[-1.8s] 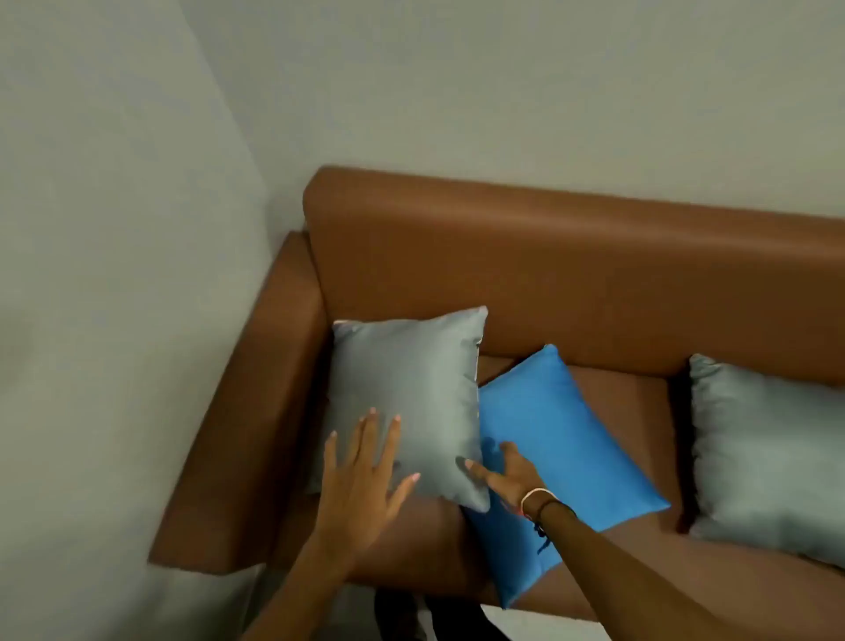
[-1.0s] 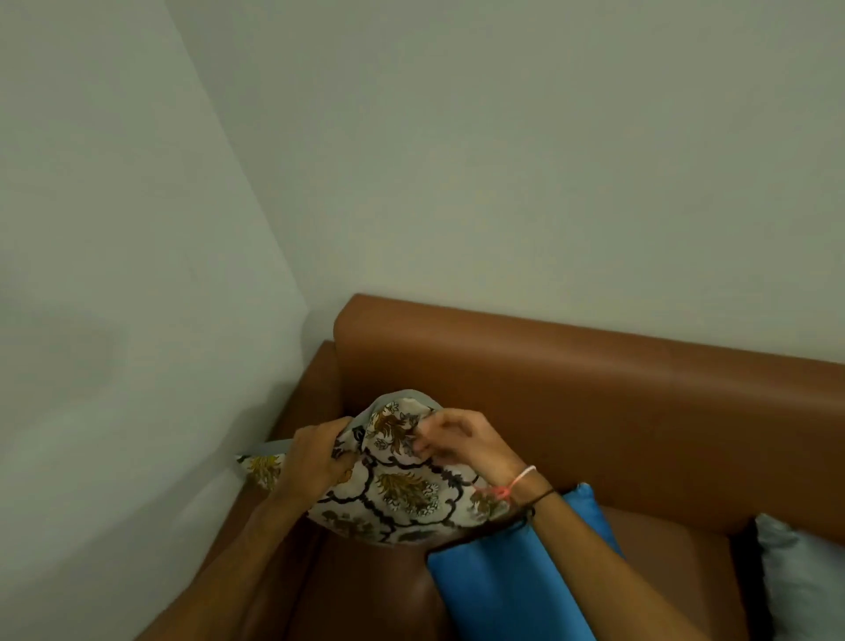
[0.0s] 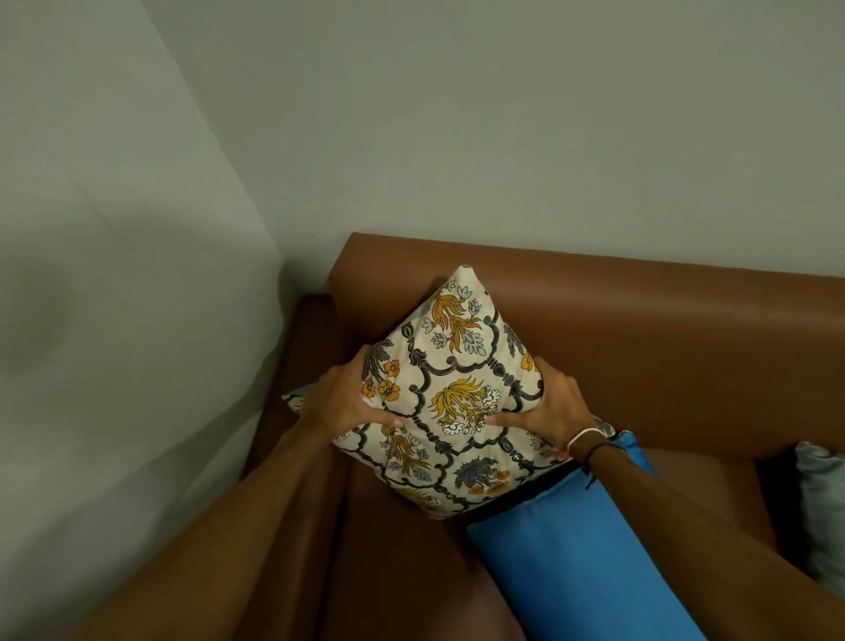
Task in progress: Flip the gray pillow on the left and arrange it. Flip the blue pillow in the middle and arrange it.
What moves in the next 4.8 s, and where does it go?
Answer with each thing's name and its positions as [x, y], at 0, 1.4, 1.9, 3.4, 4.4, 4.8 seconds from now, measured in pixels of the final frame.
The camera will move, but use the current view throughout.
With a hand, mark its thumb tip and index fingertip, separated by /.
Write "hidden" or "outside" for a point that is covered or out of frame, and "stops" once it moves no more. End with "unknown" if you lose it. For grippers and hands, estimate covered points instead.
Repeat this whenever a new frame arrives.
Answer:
gray and cream floral pillow: [446, 399] [463, 414] stops
blue pillow with patterned front: [581, 562] [581, 562] [635, 566] [727, 451] [725, 444] [727, 441]
left hand: [408, 430]/[384, 359] outside/[513, 599] outside [758, 486]/[696, 385] [728, 467]/[663, 381] outside/[814, 490]
right hand: [485, 423]/[511, 372] outside/[706, 575] outside outside/[817, 414] [815, 462]/[820, 391] outside

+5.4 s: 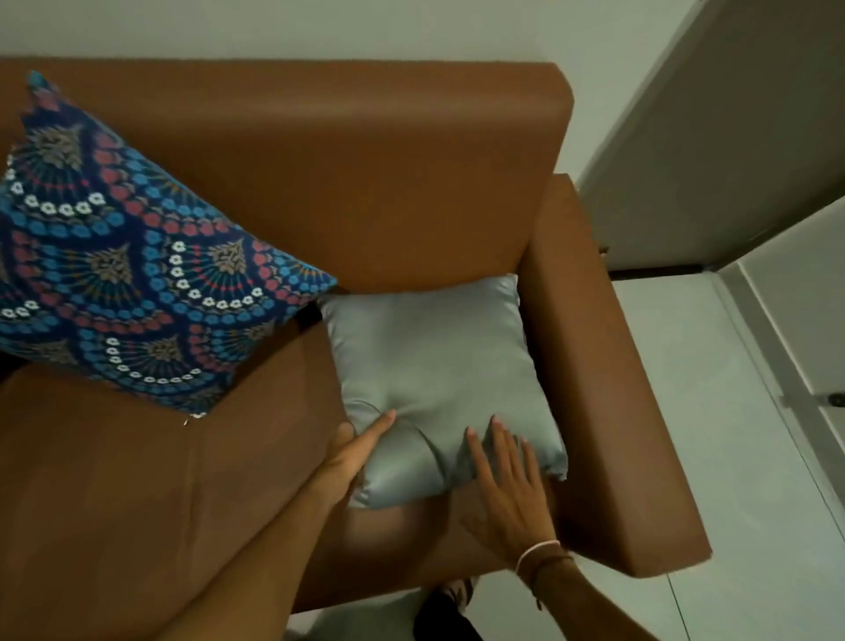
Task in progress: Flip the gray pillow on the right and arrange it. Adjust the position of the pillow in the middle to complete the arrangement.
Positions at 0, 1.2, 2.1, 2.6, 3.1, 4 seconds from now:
blue pillow with patterned front: [125, 264] [125, 264] [125, 264] [125, 264] [118, 267] [102, 258]
gray and cream floral pillow: [442, 386] [498, 365] [473, 268] [469, 253] [492, 243] [493, 248]
left hand: [393, 410]/[373, 421] [468, 365]/[426, 308] [455, 241]/[425, 163] [447, 235]/[400, 150] [261, 300]/[277, 233] [195, 270]/[188, 222]
right hand: [468, 509]/[479, 441] [564, 377]/[549, 286] [524, 248]/[536, 186] [515, 245]/[549, 166] [397, 276]/[365, 234] [342, 280]/[349, 242]

